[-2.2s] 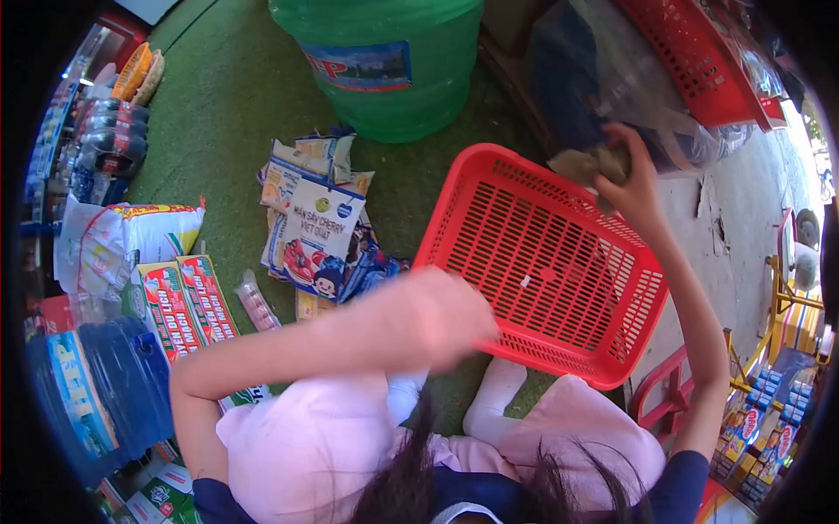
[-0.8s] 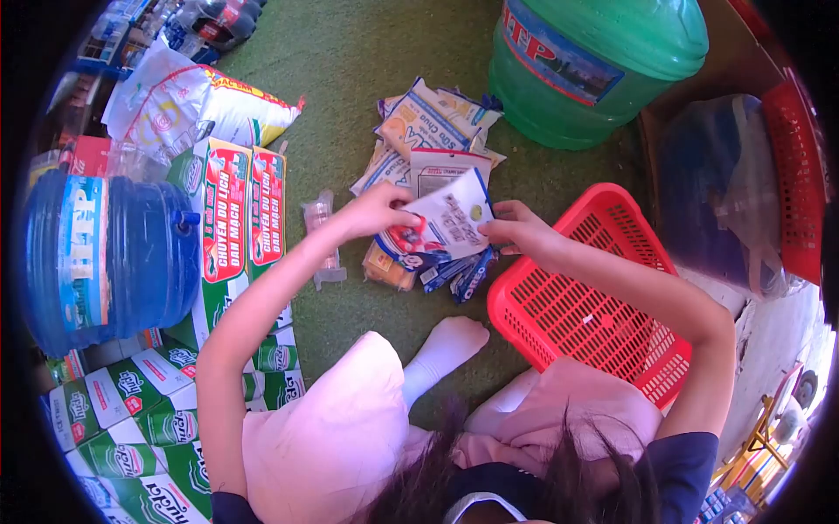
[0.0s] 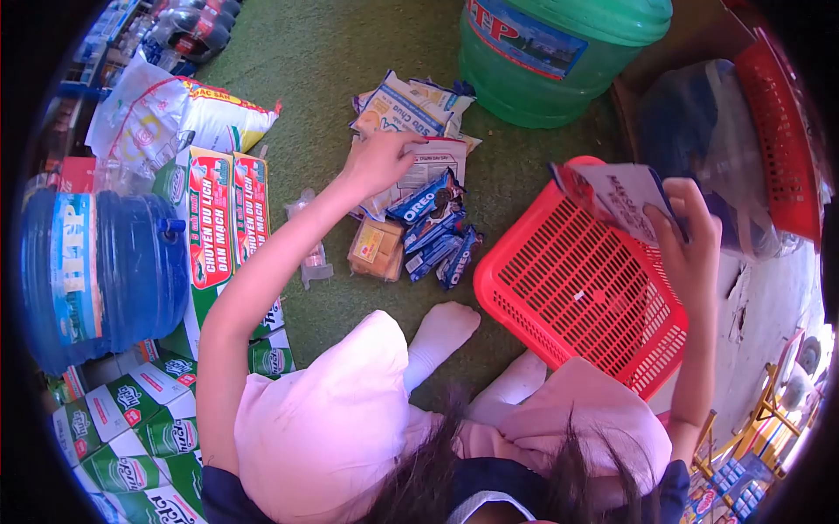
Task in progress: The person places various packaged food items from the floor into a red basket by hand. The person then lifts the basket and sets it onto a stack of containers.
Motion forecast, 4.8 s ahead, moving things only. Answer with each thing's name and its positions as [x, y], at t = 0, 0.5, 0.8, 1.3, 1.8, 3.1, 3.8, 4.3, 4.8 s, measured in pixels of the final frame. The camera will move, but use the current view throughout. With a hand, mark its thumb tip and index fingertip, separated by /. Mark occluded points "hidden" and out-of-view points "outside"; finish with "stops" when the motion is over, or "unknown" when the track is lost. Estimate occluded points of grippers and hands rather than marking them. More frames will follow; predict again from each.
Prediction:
white and blue dried cherry pouch: [621, 200] [627, 269] [598, 284] [583, 307] [603, 302] [710, 347] [687, 336] stops
white and pink dried fruit pouch: [422, 170] [411, 170] [347, 168] [513, 219] [592, 287] hidden hidden hidden hidden
blue and yellow Vela sandwich packet: [397, 113] [397, 113] [397, 113] [397, 113] [397, 113] [397, 113] [402, 122] [421, 124] [470, 149]
left hand: [409, 160]/[419, 135] [395, 154]/[395, 147] [298, 150]/[303, 154] [502, 157]/[492, 175] [600, 233]/[615, 243] [559, 234]/[566, 233] [396, 118]/[374, 100] [396, 116]/[385, 105] [441, 155]/[434, 120]
right hand: [657, 209]/[660, 191] [652, 283]/[652, 264] [616, 294]/[614, 277] [610, 335]/[602, 322] [604, 316]/[609, 304] [690, 361]/[706, 347] [724, 355]/[764, 338] [622, 255]/[617, 194] [548, 230]/[552, 175]

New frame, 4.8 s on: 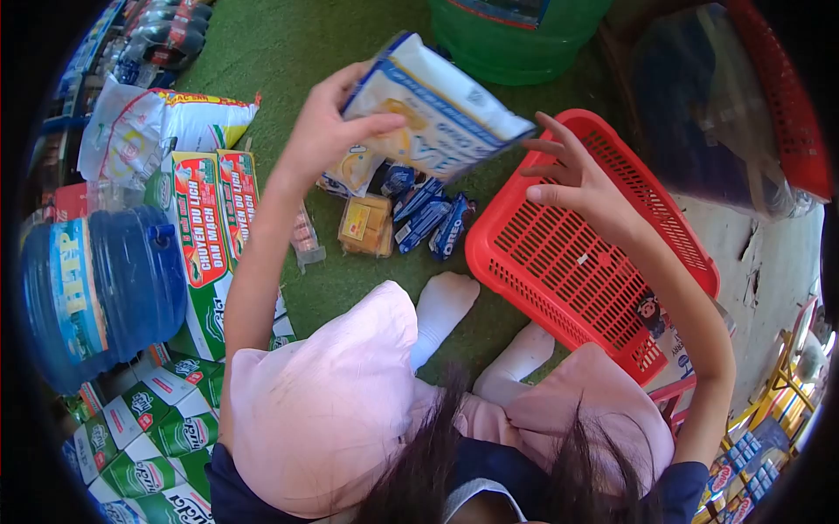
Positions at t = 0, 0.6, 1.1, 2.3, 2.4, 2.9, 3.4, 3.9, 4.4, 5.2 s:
blue and yellow Vela sandwich packet: [435, 110] [504, 175] [509, 173] [506, 182] [507, 179] [506, 183] [515, 176] [505, 227] [517, 240] [573, 251]
left hand: [403, 120]/[396, 85] [491, 188]/[491, 148] [496, 178]/[500, 152] [476, 214]/[482, 173] [474, 210]/[481, 176] [479, 221]/[482, 182] [477, 230]/[482, 197] [465, 261]/[473, 235] [514, 264]/[510, 257] [471, 282]/[504, 238]
right hand: [532, 189]/[535, 130] [527, 195]/[521, 170] [538, 207]/[532, 183] [551, 220]/[542, 206] [549, 225]/[539, 209] [546, 230]/[535, 212] [550, 220]/[541, 208] [562, 273]/[552, 223] [539, 280]/[543, 215] [582, 272]/[572, 250]

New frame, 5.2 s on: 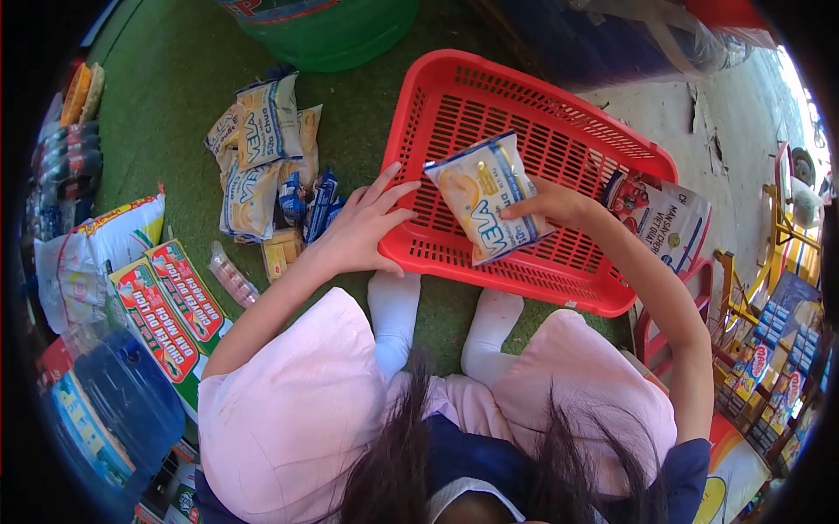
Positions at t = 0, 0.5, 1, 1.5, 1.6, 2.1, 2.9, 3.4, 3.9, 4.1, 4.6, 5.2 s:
blue and yellow Vela sandwich packet: [489, 198] [498, 173] [498, 174] [497, 175] [497, 175] [498, 177] [496, 175] [492, 171] stops
right hand: [503, 217]/[489, 197] [503, 182]/[503, 171] unknown

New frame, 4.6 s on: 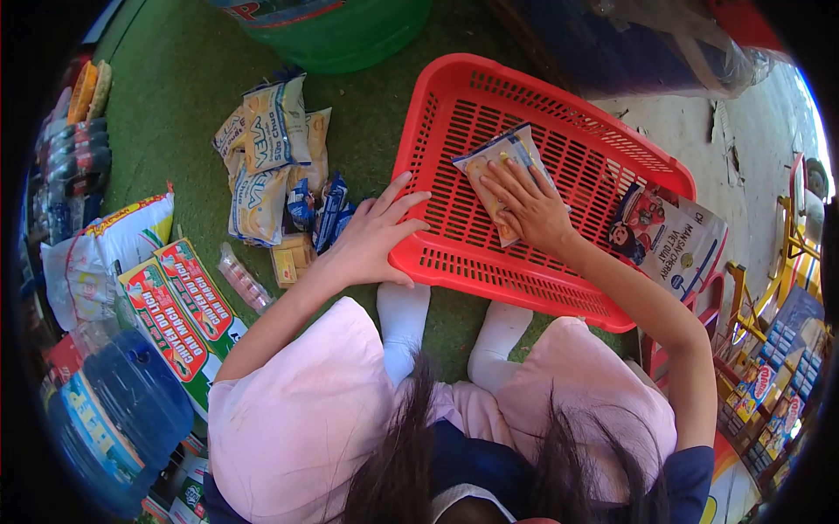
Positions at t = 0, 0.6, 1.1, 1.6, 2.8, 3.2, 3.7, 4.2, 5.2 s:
blue and yellow Vela sandwich packet: [507, 181] [505, 180] [509, 178] [510, 178] [509, 181] [507, 186] [502, 194] [461, 181] [440, 131]
right hand: [500, 214]/[485, 178] [503, 226]/[485, 179] [505, 244]/[485, 179] [510, 238]/[483, 183] [515, 245]/[485, 180] [524, 184]/[543, 149] [517, 191]/[517, 191] [489, 166]/[469, 170] [460, 176]/[477, 117]

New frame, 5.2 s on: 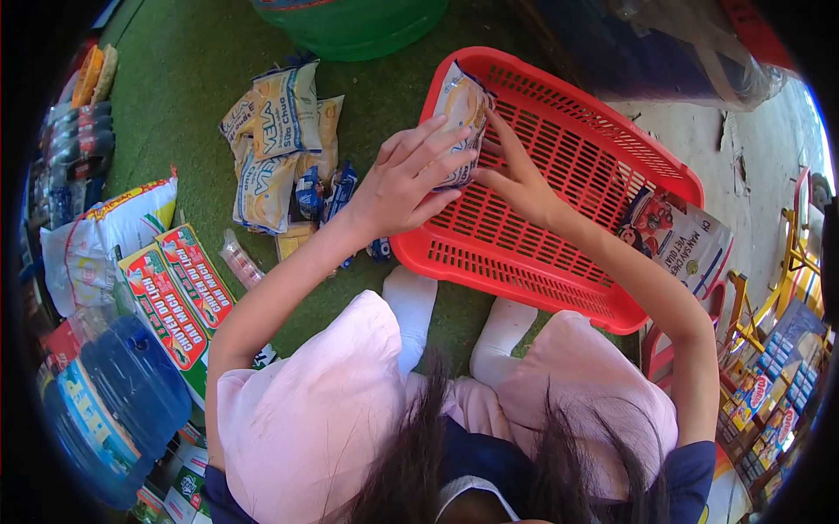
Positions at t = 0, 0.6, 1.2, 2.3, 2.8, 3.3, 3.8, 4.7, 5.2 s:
blue and yellow Vela sandwich packet: [287, 111] [286, 112] [308, 99] [481, 127] stops
blue and yellow Vela sandwich packet: [265, 191] [265, 191] [265, 191] [271, 182] [268, 186] [461, 173] [488, 249] [515, 147] [509, 135]
left hand: [446, 189]/[459, 144] [288, 114]/[237, 116] [282, 101]/[283, 88] [271, 165]/[240, 149] [268, 193]/[242, 171] [400, 181]/[429, 105] [489, 282]/[472, 200] [463, 286]/[476, 257] [474, 283]/[485, 244]
right hand: [475, 171]/[494, 112] [478, 174]/[490, 124] [504, 181]/[518, 135] [488, 175]/[504, 134] [503, 168]/[520, 131] [495, 213]/[486, 129] [487, 262]/[484, 230] [515, 194]/[548, 112] [477, 156]/[528, 97]

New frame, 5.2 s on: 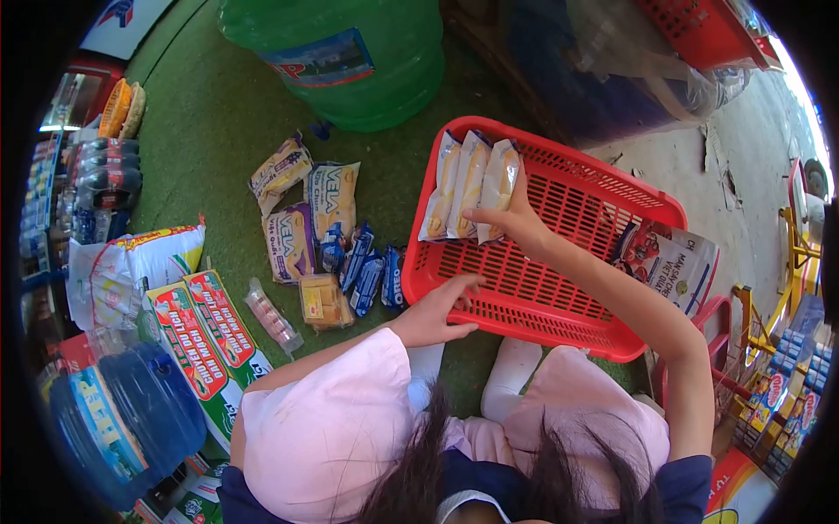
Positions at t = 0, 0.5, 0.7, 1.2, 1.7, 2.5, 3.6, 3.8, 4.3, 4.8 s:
blue and yellow Vela sandwich packet: [333, 198] [333, 198] [333, 198] [336, 199] [322, 129] [560, 215] [520, 195] stops
left hand: [475, 322]/[483, 287] [426, 241]/[409, 209] [312, 194]/[297, 185] [339, 178]/[344, 159] [286, 132]/[281, 131] [486, 437]/[469, 449] [433, 237]/[422, 190] [429, 233]/[416, 200] [436, 236]/[420, 194] [445, 230]/[428, 192]
right hand: [472, 211]/[514, 156] [493, 196]/[529, 161] [513, 188]/[545, 162] [530, 184]/[553, 169] [548, 186]/[566, 175] [556, 203]/[554, 186] [489, 216]/[545, 163] [491, 217]/[541, 162] [508, 255]/[543, 168] [508, 247]/[544, 174]

